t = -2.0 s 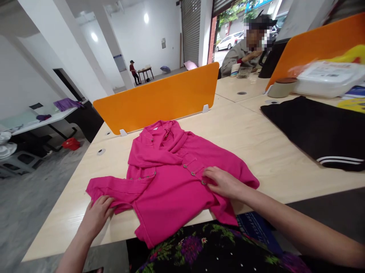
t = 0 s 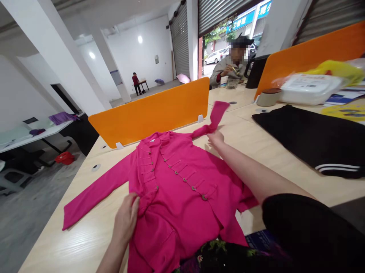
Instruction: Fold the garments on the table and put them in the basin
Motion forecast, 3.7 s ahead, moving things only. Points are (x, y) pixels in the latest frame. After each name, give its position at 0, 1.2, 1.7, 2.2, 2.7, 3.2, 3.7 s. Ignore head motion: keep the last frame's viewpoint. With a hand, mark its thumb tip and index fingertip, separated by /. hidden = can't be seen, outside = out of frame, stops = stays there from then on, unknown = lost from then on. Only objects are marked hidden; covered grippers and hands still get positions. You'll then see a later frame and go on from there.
pink buttoned shirt: (177, 193) (167, 189) (168, 189) (168, 188) (166, 191) (164, 194) (176, 188)
left hand: (138, 198)/(140, 195) (140, 158)/(141, 159) (153, 156)/(153, 156) (147, 168)/(146, 171) (135, 205)/(130, 207) (150, 247)/(151, 217) (139, 238)/(133, 221)

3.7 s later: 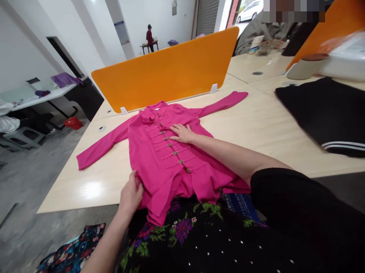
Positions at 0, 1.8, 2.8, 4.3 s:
pink buttoned shirt: (174, 152) (169, 156) (169, 160) (169, 161)
left hand: (137, 184)/(133, 172) (126, 209)/(122, 205) (140, 206)/(131, 205) (164, 193)/(162, 197)
right hand: (170, 137)/(169, 128) (222, 170)/(230, 175) (205, 197)/(199, 194) (174, 223)/(179, 215)

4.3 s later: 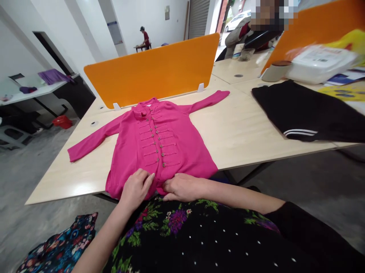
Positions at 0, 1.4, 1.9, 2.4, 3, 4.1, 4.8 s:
pink buttoned shirt: (159, 148) (161, 154) (162, 153) (162, 153) (163, 154) (158, 153) (157, 150)
left hand: (154, 175)/(152, 181) (116, 136)/(116, 133) (143, 123)/(140, 121) unknown
right hand: (162, 200)/(167, 195) (169, 120)/(170, 115) (156, 116)/(159, 113) (154, 111)/(154, 112) (154, 112)/(154, 113) (155, 125)/(155, 118) (174, 116)/(173, 116)

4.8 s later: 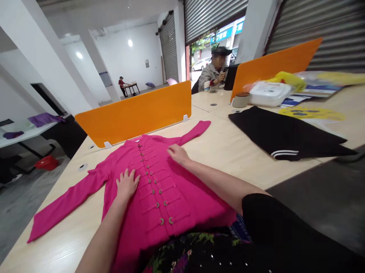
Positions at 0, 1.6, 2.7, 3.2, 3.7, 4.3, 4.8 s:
pink buttoned shirt: (155, 190) hidden (159, 190) (157, 186) (160, 189) (160, 196) (155, 186)
left hand: (140, 173)/(136, 167) (160, 174)/(157, 165) unknown

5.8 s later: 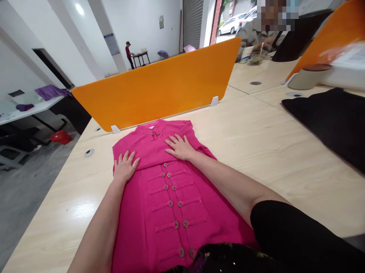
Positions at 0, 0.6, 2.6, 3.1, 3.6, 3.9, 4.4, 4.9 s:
pink buttoned shirt: (172, 191) (172, 191) (179, 218) (185, 242) (162, 168) (158, 161) (163, 194) (170, 197)
left hand: (138, 160)/(134, 151) (143, 162)/(138, 152) outside unknown
right hand: (166, 150)/(165, 140) (175, 146)/(177, 134) outside/(248, 249) outside (193, 117)/(185, 127) (193, 169)/(187, 155) unknown

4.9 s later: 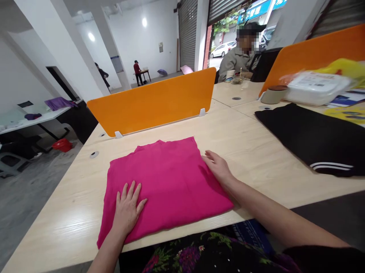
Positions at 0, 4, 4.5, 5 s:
black shorts with white stripes: (317, 138) (319, 130) (276, 143) (274, 145)
right hand: (199, 159)/(198, 153) (330, 123)/(344, 127) (193, 167)/(190, 165) (223, 150)/(221, 155)

